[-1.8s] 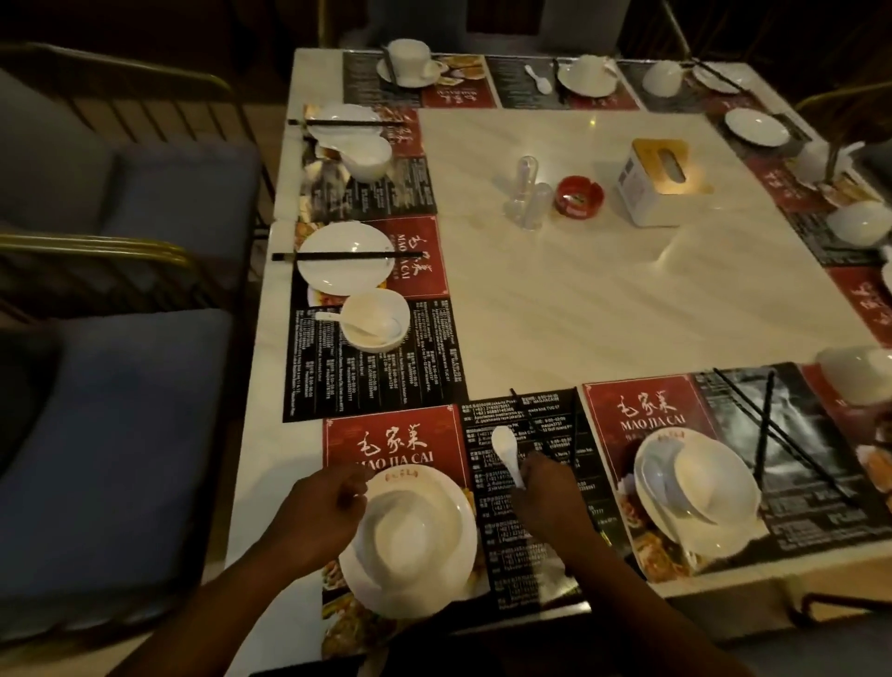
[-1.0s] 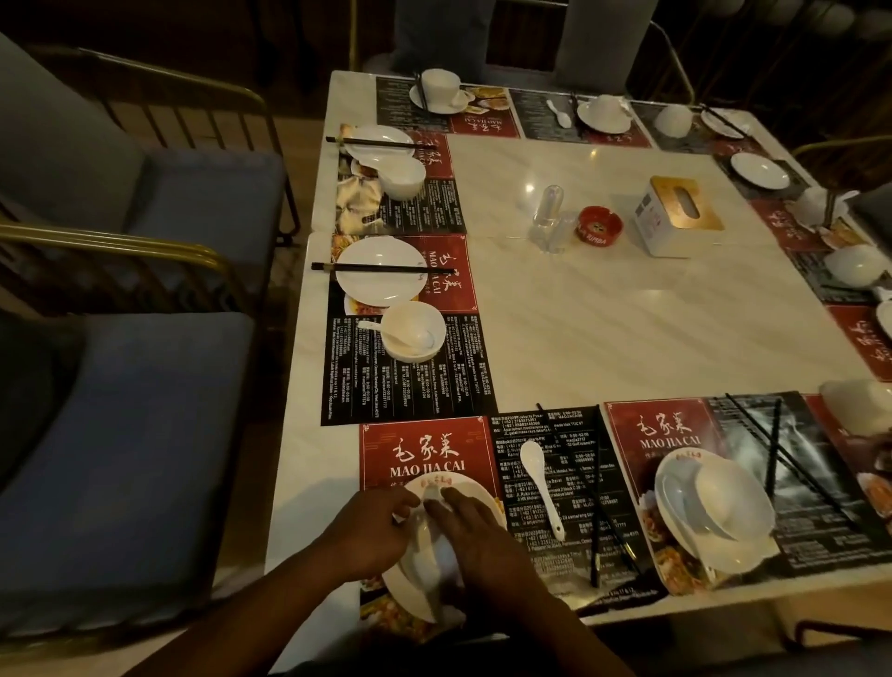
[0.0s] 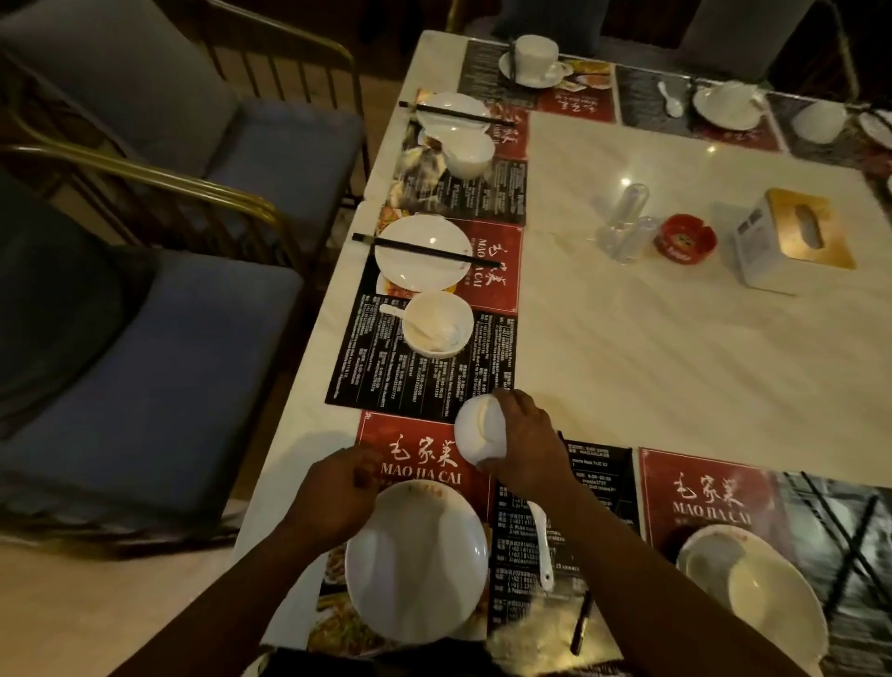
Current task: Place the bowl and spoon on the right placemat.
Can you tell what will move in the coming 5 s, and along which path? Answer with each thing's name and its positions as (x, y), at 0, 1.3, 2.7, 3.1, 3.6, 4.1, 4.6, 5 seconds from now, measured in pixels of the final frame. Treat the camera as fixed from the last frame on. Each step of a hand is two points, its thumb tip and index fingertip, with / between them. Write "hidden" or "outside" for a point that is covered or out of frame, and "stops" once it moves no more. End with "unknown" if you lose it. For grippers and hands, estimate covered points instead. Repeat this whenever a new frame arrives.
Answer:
black chopstick: (592, 541) (592, 541) (409, 553) (411, 563) (411, 553) (416, 555) (414, 560) (411, 561)
black chopstick: (584, 614) (584, 614) (612, 571) (490, 589) (411, 584) (405, 579) stops
left hand: (378, 471)/(385, 457) (360, 534)/(368, 516) (424, 524)/(413, 517) (429, 521)/(418, 513) (388, 500)/(383, 474) (384, 516)/(383, 489) stops
right hand: (475, 469)/(497, 391) (500, 555)/(498, 557) (587, 554)/(604, 557) (488, 580)/(494, 577) (425, 577)/(430, 567) (404, 584)/(425, 570) stops

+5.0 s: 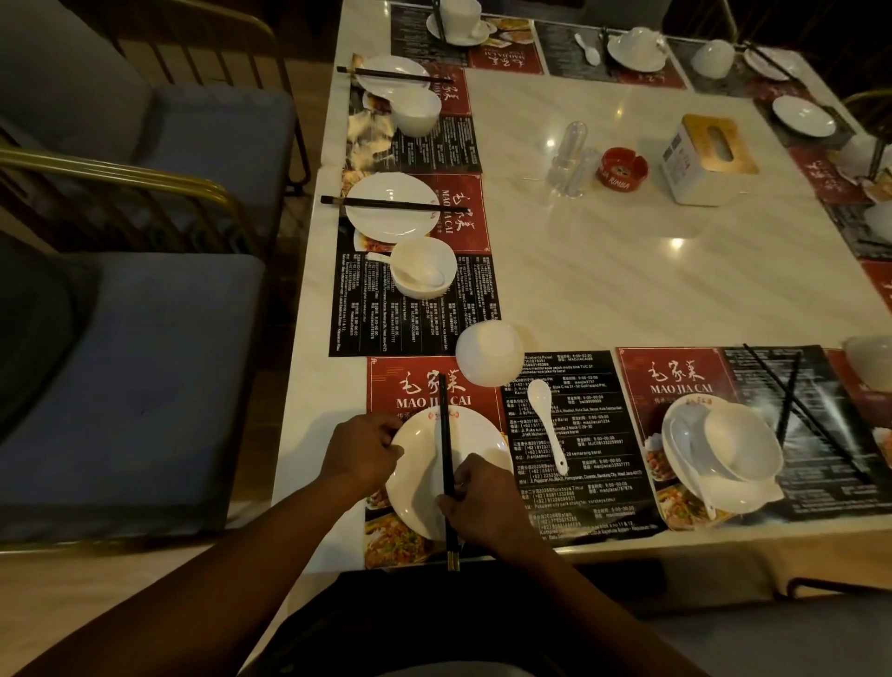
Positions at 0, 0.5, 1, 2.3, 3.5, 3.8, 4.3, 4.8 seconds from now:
white ceramic bowl: (491, 352) (491, 352) (491, 352) (550, 360) (555, 426) stops
white soup spoon: (546, 419) (546, 419) (548, 409) (665, 384) (665, 384) (640, 393) (641, 402) (573, 449)
left hand: (405, 446)/(401, 424) (412, 436)/(404, 416) (437, 404)/(434, 381) (575, 355)/(524, 314) (524, 429)/(523, 416) (515, 421)/(514, 407) (436, 398)/(440, 385) (462, 392)/(466, 375)
right hand: (436, 498)/(454, 481) (445, 483)/(463, 472) (543, 434)/(551, 418) (576, 357)/(560, 323) (583, 409)/(586, 432) (605, 411)/(604, 413) (626, 431)/(626, 441) (575, 463)/(582, 473)

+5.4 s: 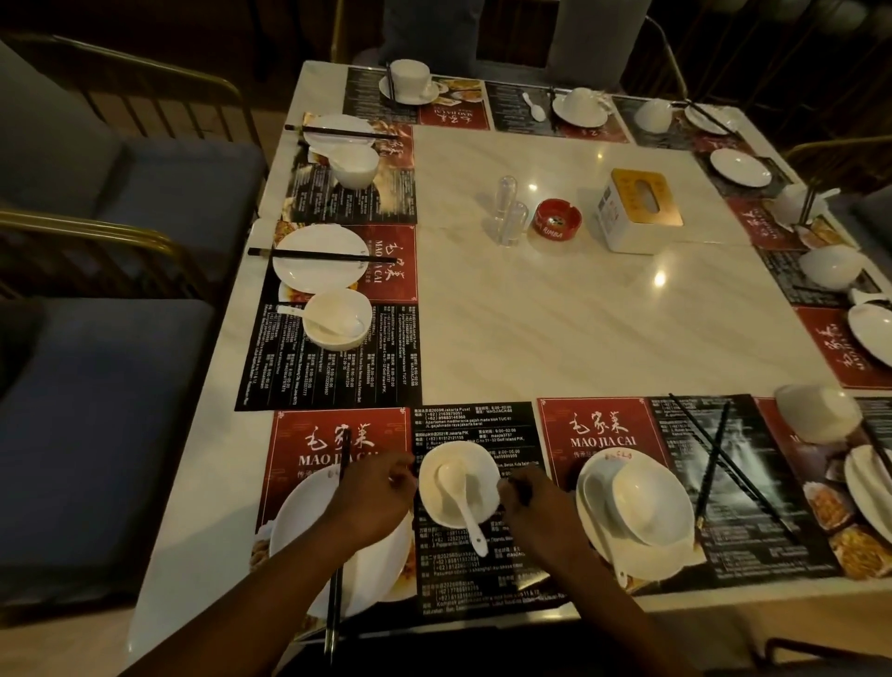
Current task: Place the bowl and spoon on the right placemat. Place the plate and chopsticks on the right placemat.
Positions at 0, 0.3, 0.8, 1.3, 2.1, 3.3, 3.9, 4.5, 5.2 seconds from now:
white ceramic bowl: (459, 484) (462, 489) (468, 494) (470, 493) (471, 493) (472, 493) (480, 493) stops
white soup spoon: (461, 503) (461, 503) (461, 503) (468, 513) (470, 514) (478, 516) stops
white ceramic bowl: (651, 501) (651, 501) (651, 501) (651, 501) (651, 501) (651, 501) (651, 501) (640, 503) (668, 423)
left hand: (412, 477)/(420, 457) (422, 497)/(432, 465) (429, 505)/(437, 469) (428, 506)/(433, 471) (430, 509)/(434, 472) (430, 502)/(433, 470) (531, 438)/(542, 417) (588, 515)/(587, 511) (610, 493)/(598, 475)
right hand: (503, 479)/(507, 476) (495, 493)/(490, 473) (499, 498)/(499, 476) (485, 558)/(481, 566) (479, 558)/(474, 572) (508, 500)/(503, 484) (683, 430)/(675, 428) (665, 474)/(651, 463) (701, 420)/(687, 401)

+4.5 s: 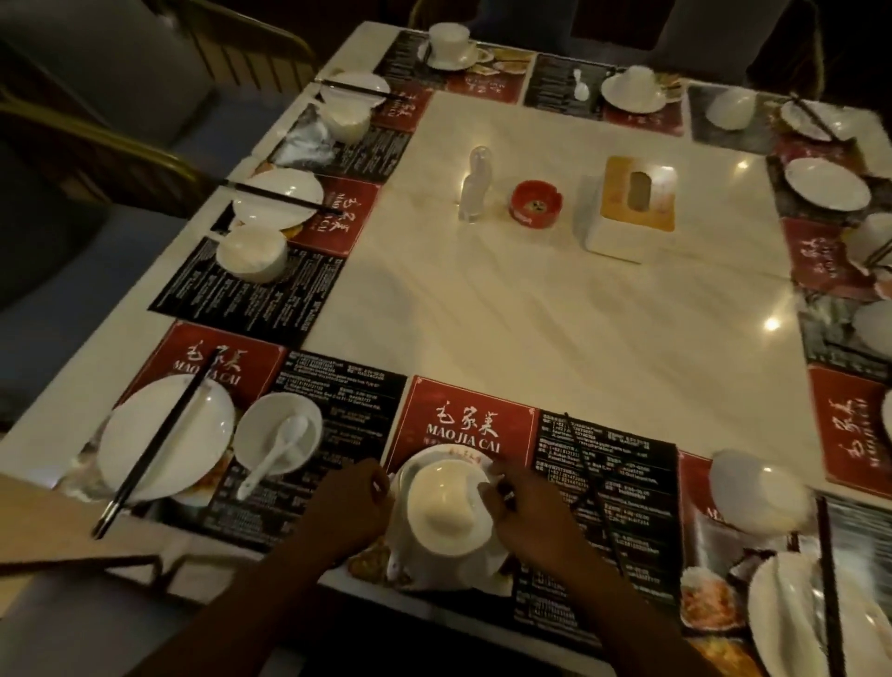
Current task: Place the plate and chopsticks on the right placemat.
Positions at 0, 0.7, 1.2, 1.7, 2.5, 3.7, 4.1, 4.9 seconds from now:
white ceramic bowl: (450, 505) (529, 438) (535, 409) stops
white soup spoon: (401, 528) (401, 528) (401, 528) (407, 517) (644, 512) stops
left hand: (390, 496)/(387, 491) (424, 484)/(419, 461) (401, 505)/(394, 495) (380, 488)/(375, 490) (413, 460)/(417, 454) (399, 479)/(414, 463) (403, 476)/(416, 458) (421, 459)/(431, 455)
right hand: (479, 483)/(482, 470) (564, 445)/(566, 422) (561, 422)/(569, 410) (415, 517)/(430, 494) (640, 530)/(648, 522) (514, 513)/(513, 496) (512, 518)/(514, 495) (606, 522)/(610, 499)

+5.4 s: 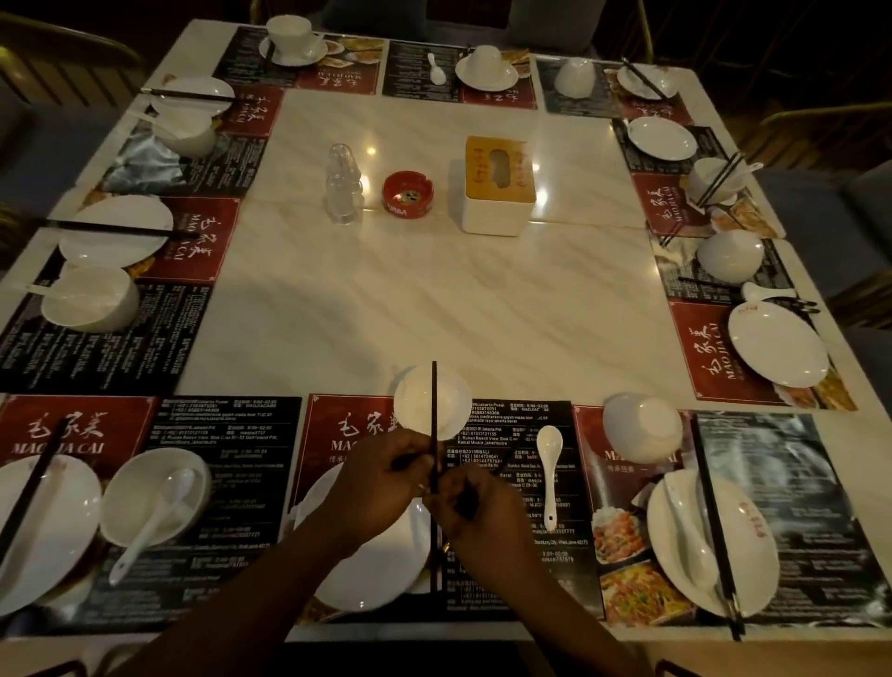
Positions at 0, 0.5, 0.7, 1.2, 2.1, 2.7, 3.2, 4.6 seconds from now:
black chopstick: (433, 475) (336, 519) (335, 519) (320, 510) (312, 526) (319, 531) (323, 534) (375, 513)
black chopstick: (469, 504) (470, 506) (504, 461) (404, 555) (349, 523) (348, 529) (346, 532) (381, 513)
left hand: (426, 458)/(445, 454) (360, 476)/(361, 479) (365, 482)/(365, 486) (371, 487)/(362, 491) (318, 488)/(325, 465) (316, 491)/(326, 473) (316, 492)/(325, 474) (411, 401)/(411, 377)
right hand: (430, 499)/(439, 495) (482, 475)/(500, 475) (486, 482)/(497, 482) (413, 580)/(408, 564) (343, 535)/(369, 521) (349, 543)/(369, 526) (346, 545)/(371, 524) (473, 409)/(476, 406)

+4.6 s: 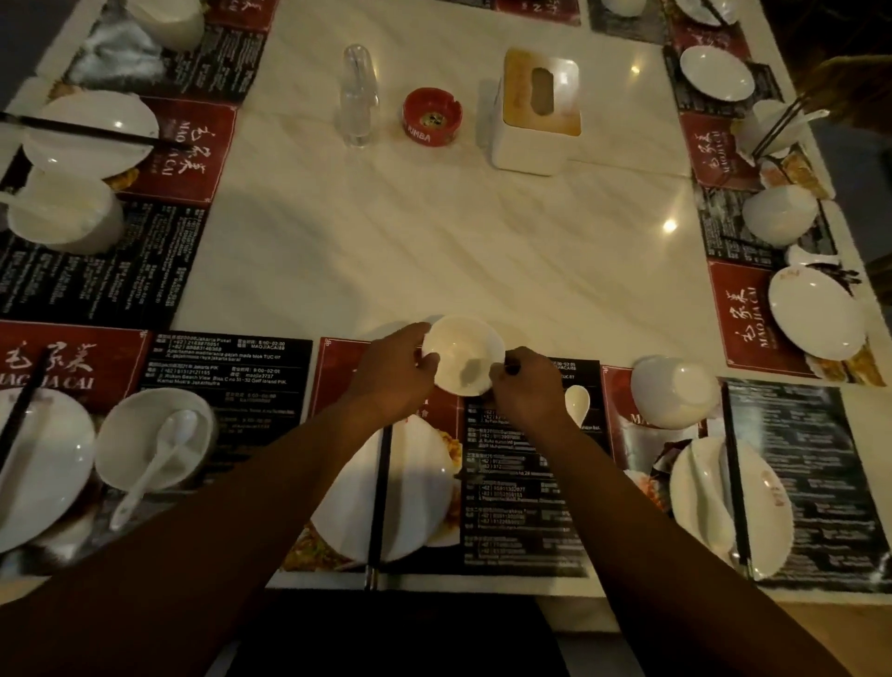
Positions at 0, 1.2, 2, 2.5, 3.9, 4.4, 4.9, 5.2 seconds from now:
white ceramic bowl: (461, 355) (518, 446) stops
white soup spoon: (577, 408) (577, 408) (567, 420) (558, 458) (524, 465) stops
left hand: (435, 353)/(434, 326) (479, 458)/(491, 424) (479, 452)/(486, 427) (479, 454)/(483, 425) (478, 441)/(488, 416) stops
right hand: (498, 365)/(499, 361) (555, 439)/(545, 433) (568, 466)/(572, 468) (570, 495)/(567, 502) (542, 521)/(521, 483) (530, 530)/(516, 475) (566, 454)/(562, 424) (561, 459)/(554, 422)

